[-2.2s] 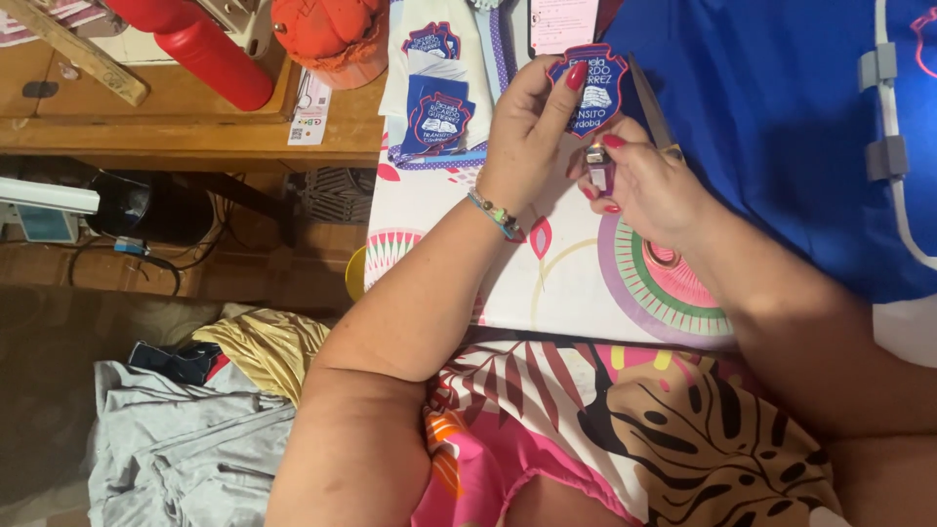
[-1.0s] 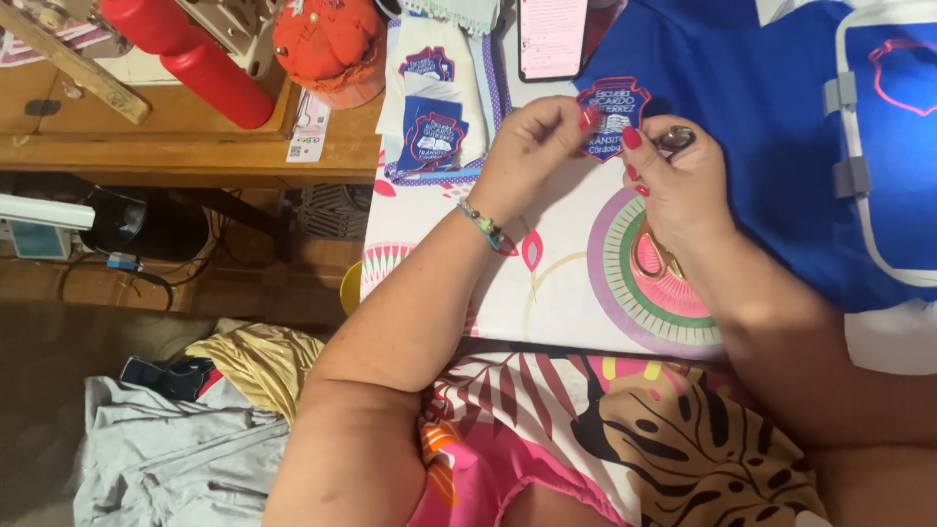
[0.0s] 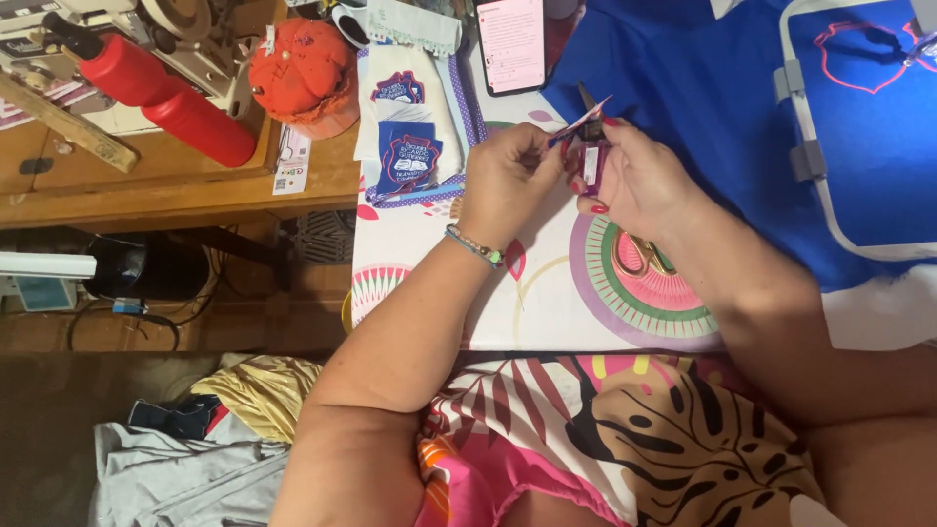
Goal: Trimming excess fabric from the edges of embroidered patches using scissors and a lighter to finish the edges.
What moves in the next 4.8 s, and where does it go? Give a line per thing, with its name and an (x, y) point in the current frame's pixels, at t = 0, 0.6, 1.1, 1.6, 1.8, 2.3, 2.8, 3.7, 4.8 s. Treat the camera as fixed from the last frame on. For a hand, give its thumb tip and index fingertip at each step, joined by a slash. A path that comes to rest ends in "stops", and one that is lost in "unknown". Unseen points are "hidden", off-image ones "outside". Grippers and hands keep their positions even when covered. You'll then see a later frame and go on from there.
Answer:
purple lighter: (591, 160) (589, 165) (603, 169) (588, 169) (587, 169) (590, 167) (629, 130) (588, 166) (615, 151)
left hand: (558, 147)/(550, 157) (556, 149)/(551, 157) (556, 150)/(548, 159) (562, 152)/(555, 162) (561, 153)/(554, 161) (555, 152)/(549, 159) (561, 144)/(552, 137) (550, 139)/(544, 147) (561, 139)/(558, 155)
right hand: (601, 125)/(582, 140) (598, 130)/(587, 145) (595, 128)/(593, 149) (593, 135)/(578, 141) (594, 135)/(576, 144) (598, 128)/(578, 141) (585, 136)/(606, 142) (588, 129)/(572, 153) (613, 106)/(606, 116)

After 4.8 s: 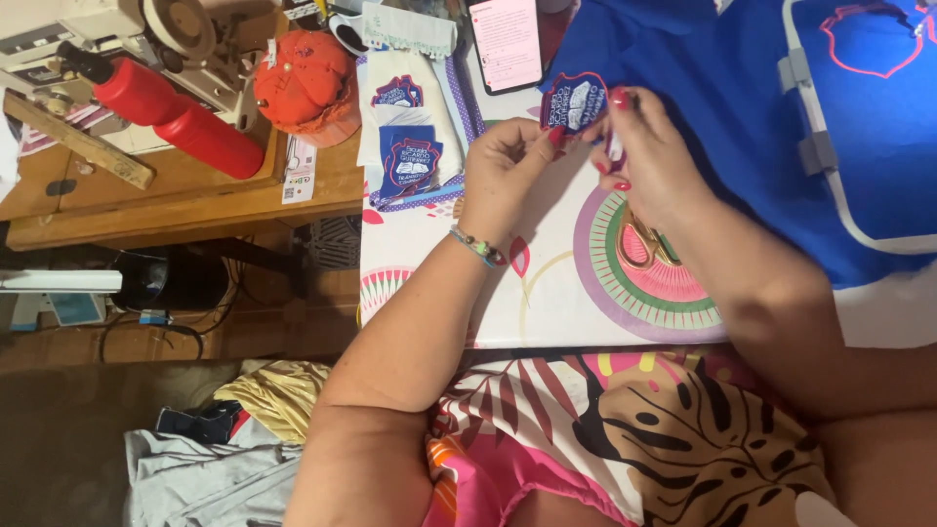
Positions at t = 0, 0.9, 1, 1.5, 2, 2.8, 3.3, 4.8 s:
trimmed blue shield patch: (574, 104) (587, 161) (589, 157) (596, 177) (609, 160) (615, 168) (606, 175) (610, 174)
purple lighter: (615, 143) (654, 134) (656, 130) (645, 136) (674, 123) (674, 123) (670, 140) (669, 143)
left hand: (558, 134)/(556, 150) (588, 169)/(583, 170) (593, 170)/(586, 171) (593, 190)/(582, 193) (604, 181)/(596, 187) (607, 181)/(599, 210) (605, 196)/(609, 207) (567, 145)/(594, 148)
right hand: (610, 98)/(605, 109) (593, 136)/(606, 129) (594, 133)/(607, 131) (581, 149)/(607, 167) (612, 119)/(633, 135) (611, 128)/(638, 148) (598, 140)/(616, 145) (599, 138)/(616, 139)

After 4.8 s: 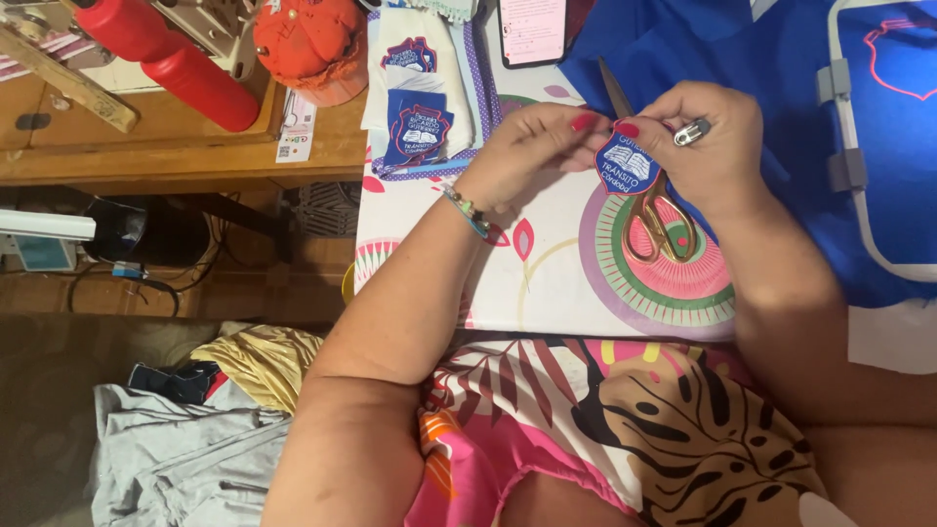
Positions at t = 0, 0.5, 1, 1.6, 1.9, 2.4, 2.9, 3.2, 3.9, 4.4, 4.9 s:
trimmed blue shield patch: (628, 160) (413, 25) (400, 54) (417, 58) stops
purple lighter: (691, 133) (641, 159) (630, 174) (620, 179) (616, 180) (600, 186) (606, 184) (596, 194) (595, 202) stops
pale lace-edged cloth: (427, 10) (427, 10) (427, 10) (421, 16) outside outside outside outside outside (458, 4) (456, 24)
left hand: (588, 124)/(614, 131) (403, 35)/(399, 38) (385, 55)/(384, 61) (379, 27)/(365, 7) (405, 21)/(397, 14) unknown
right hand: (619, 121)/(637, 124) (605, 152)/(604, 129) (595, 174)/(589, 150) (588, 187)/(581, 164) (588, 188)/(578, 167) (565, 209)/(568, 178) (571, 186)/(585, 205) (558, 205)/(573, 199) (555, 227)/(572, 208) (556, 231)/(572, 210) (564, 234)/(569, 207)

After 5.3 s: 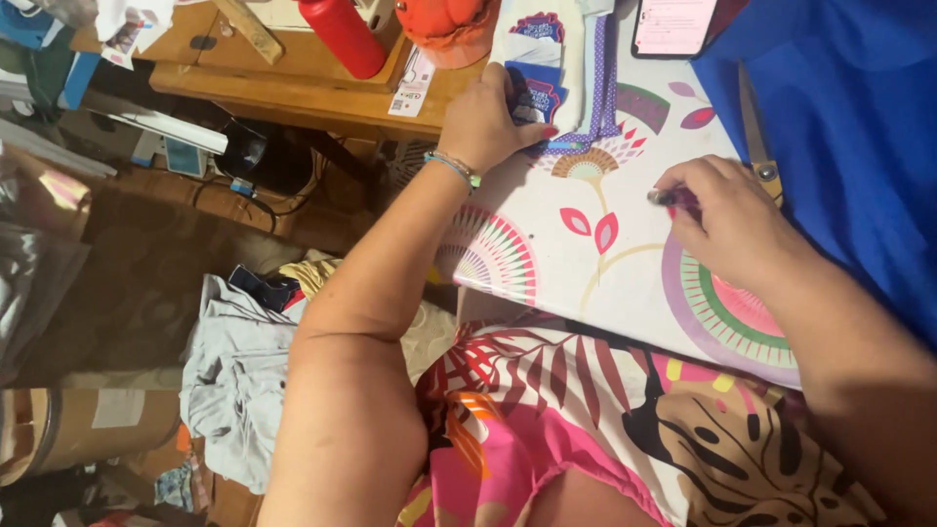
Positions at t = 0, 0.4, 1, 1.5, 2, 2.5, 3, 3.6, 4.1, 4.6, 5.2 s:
gold-handled scissors: (764, 168) (764, 168) (738, 195) (735, 295) (748, 302) (612, 282) (591, 259) (599, 257) (602, 256) (616, 254) (621, 258)
untrimmed blue embroidered patch: (534, 97) (539, 93) (540, 135) (575, 222) (570, 249) (540, 227) (538, 220) (546, 222) (548, 221) (543, 226) (563, 226)
left hand: (552, 132)/(506, 95) (554, 126)/(514, 93) (542, 137)/(522, 138) (569, 226)/(570, 209) (573, 243)/(577, 236) (549, 209)/(552, 199) (552, 199)/(550, 206) (557, 200)/(555, 208) (561, 200)/(560, 205) (560, 203)/(559, 208) (574, 208)/(568, 215)
right hand: (679, 215)/(662, 190) (761, 200)/(743, 180) (750, 256)/(770, 253) (736, 380)/(778, 291) (764, 384)/(768, 302) (709, 359)/(675, 273) (640, 306)/(638, 255) (638, 303)/(639, 259) (642, 303)/(641, 262) (656, 309)/(659, 267) (657, 310)/(660, 268)

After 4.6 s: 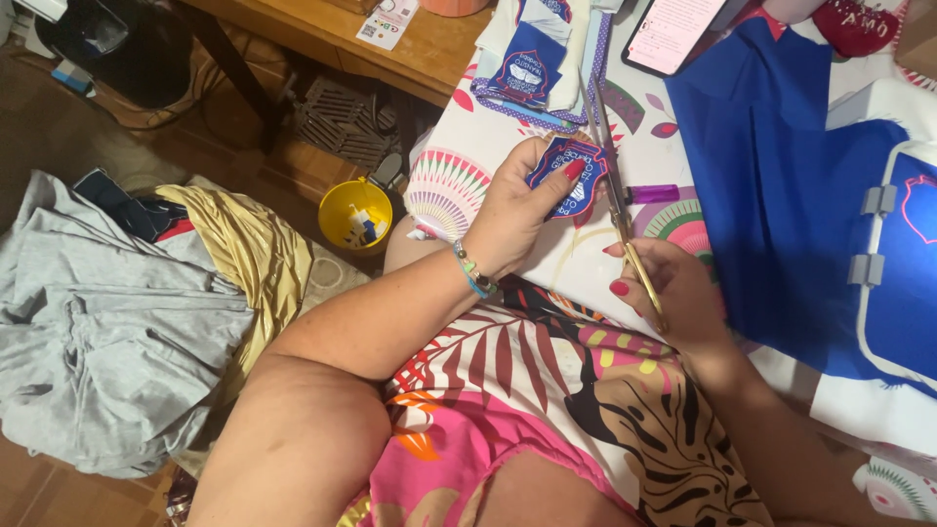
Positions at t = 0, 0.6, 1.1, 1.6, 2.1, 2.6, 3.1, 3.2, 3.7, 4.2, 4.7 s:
gold-handled scissors: (621, 220) (627, 223) (633, 226) (629, 235) (629, 237) (632, 237) (631, 239) (629, 240) (628, 253) stops
untrimmed blue embroidered patch: (570, 179) (580, 185) (584, 174) (573, 172) (572, 177) (579, 182) (582, 184) (582, 184) (604, 180) (603, 181) (595, 183)
left hand: (583, 161)/(574, 168) (586, 172)/(574, 178) (596, 208)/(594, 180) (598, 188)/(599, 189) (614, 202)/(621, 197) (619, 213)/(624, 205) (612, 220)/(620, 207) (608, 225)/(617, 206) (600, 221)/(606, 215) (602, 222)/(604, 221) (600, 229)/(603, 219)
right hand: (614, 283)/(618, 247) (617, 284)/(620, 248) (624, 293)/(628, 258) (625, 300)/(627, 268) (624, 303)/(624, 260) (626, 305)/(623, 261) (630, 308)/(624, 263) (633, 312)/(631, 268) (638, 328)/(625, 286) (647, 310)/(623, 285) (635, 311)/(617, 278)

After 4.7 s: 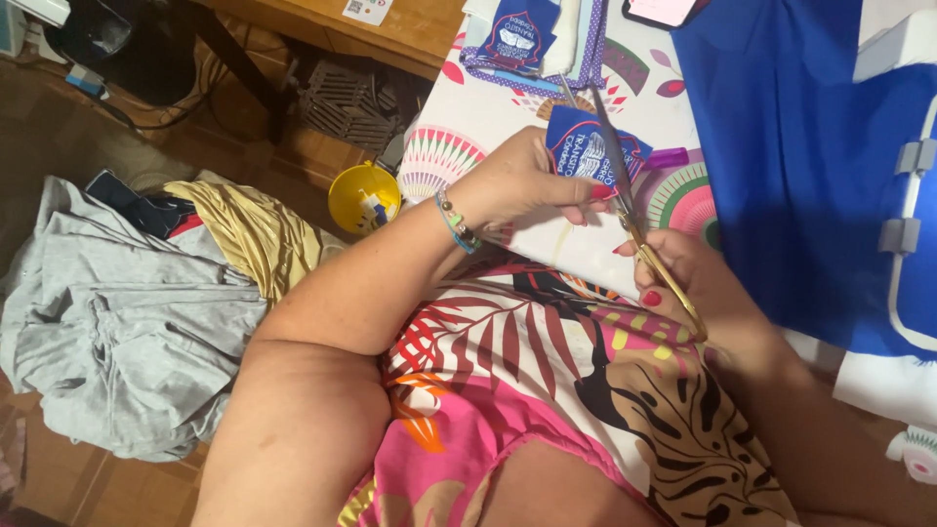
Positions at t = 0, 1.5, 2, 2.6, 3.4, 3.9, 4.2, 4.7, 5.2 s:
untrimmed blue embroidered patch: (594, 151) (602, 187) (608, 190) (609, 187) (622, 218) (598, 209) (595, 203) stops
left hand: (601, 200)/(605, 189) (622, 179)/(621, 183) (616, 174)/(627, 177) (626, 169)/(622, 161) (624, 182)/(626, 189) (617, 187)/(627, 182) (617, 173)/(625, 169) (615, 181)/(624, 173) (617, 183)/(628, 181)
right hand: (642, 285)/(624, 250) (659, 289)/(622, 242) (645, 282)/(604, 235) (651, 291)/(606, 237) (643, 289)/(621, 252) (631, 285)/(633, 245) (635, 291)/(631, 238) (644, 295)/(632, 243) (650, 298)/(641, 266)

